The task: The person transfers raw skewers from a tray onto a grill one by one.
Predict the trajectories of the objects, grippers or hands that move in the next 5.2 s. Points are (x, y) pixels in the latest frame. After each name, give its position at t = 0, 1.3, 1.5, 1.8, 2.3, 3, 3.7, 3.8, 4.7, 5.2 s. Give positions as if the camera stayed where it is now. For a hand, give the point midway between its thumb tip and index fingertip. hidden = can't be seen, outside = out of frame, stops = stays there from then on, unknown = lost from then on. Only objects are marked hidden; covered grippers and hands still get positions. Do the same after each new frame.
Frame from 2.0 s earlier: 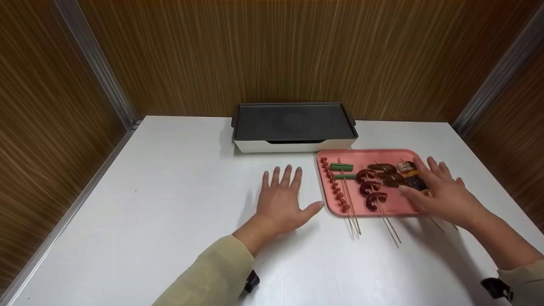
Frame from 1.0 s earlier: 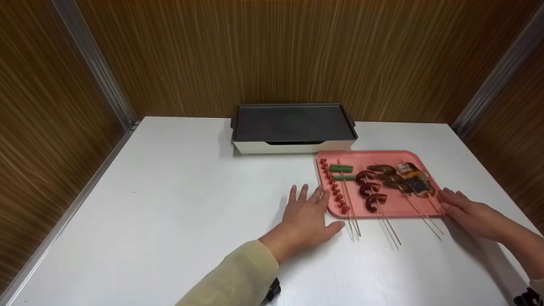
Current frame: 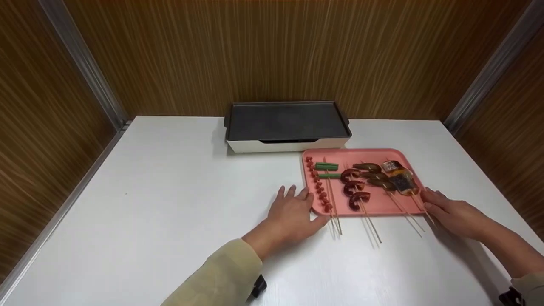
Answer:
left hand: (325, 202) (324, 201) (324, 201) (323, 200) (323, 200) (329, 195) (336, 216) (337, 217) (342, 219) (337, 217)

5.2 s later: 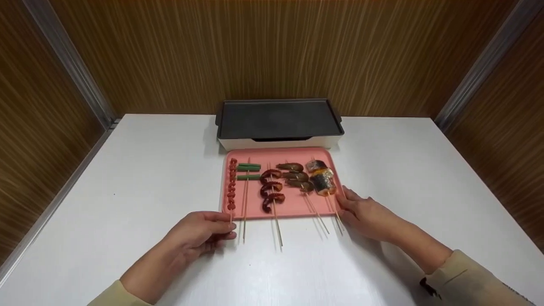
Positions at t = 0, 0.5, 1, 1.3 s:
red meat skewer: (232, 184) (216, 169) (219, 124) (223, 113)
left hand: (239, 221) (223, 207) (225, 158) (230, 141)

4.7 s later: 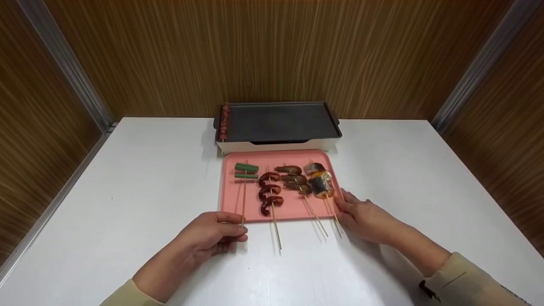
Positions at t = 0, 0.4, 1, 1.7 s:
green vegetable skewer: (246, 175) (248, 165) (245, 124) (239, 100)
left hand: (250, 223) (248, 220) (249, 178) (250, 140)

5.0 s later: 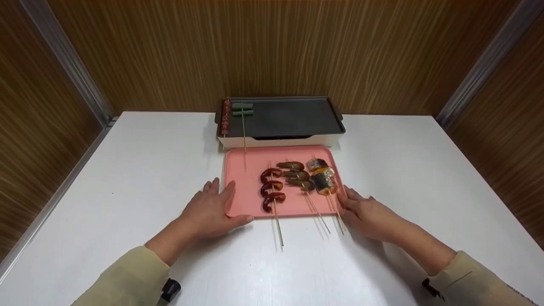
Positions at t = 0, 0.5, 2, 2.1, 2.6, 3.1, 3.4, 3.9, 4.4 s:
silver and orange fish skewer: (322, 176) (322, 176) (321, 176) (320, 176) (321, 174) (325, 163) (332, 139) (337, 105) (327, 105)
right hand: (342, 199) (342, 199) (340, 208) (340, 210) (341, 208) (347, 202) (351, 180) (347, 139) (337, 135)

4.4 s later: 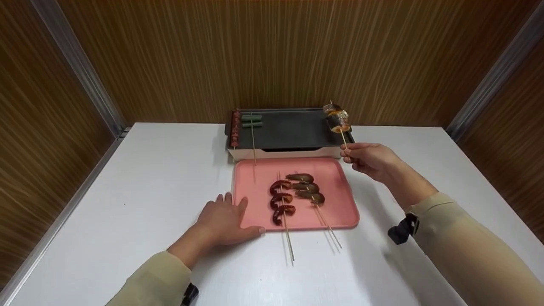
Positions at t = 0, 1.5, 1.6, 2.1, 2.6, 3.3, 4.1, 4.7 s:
right hand: (347, 147) (342, 151) (342, 151) (349, 160) (348, 198) (337, 219) (330, 221) (330, 222)

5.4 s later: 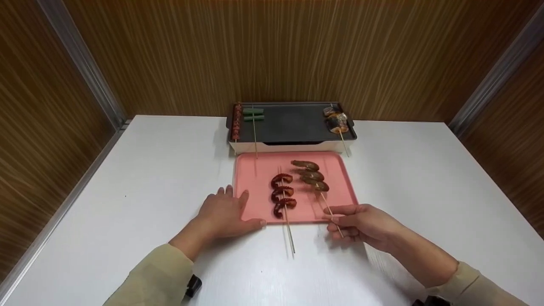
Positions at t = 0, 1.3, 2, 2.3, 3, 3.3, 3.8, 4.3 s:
brown shrimp skewer: (312, 176) (324, 123) (317, 115) (315, 118) (312, 120) stops
right hand: (332, 213) (332, 161) (323, 145) (322, 145) (319, 145) (319, 148) (320, 173) (314, 208)

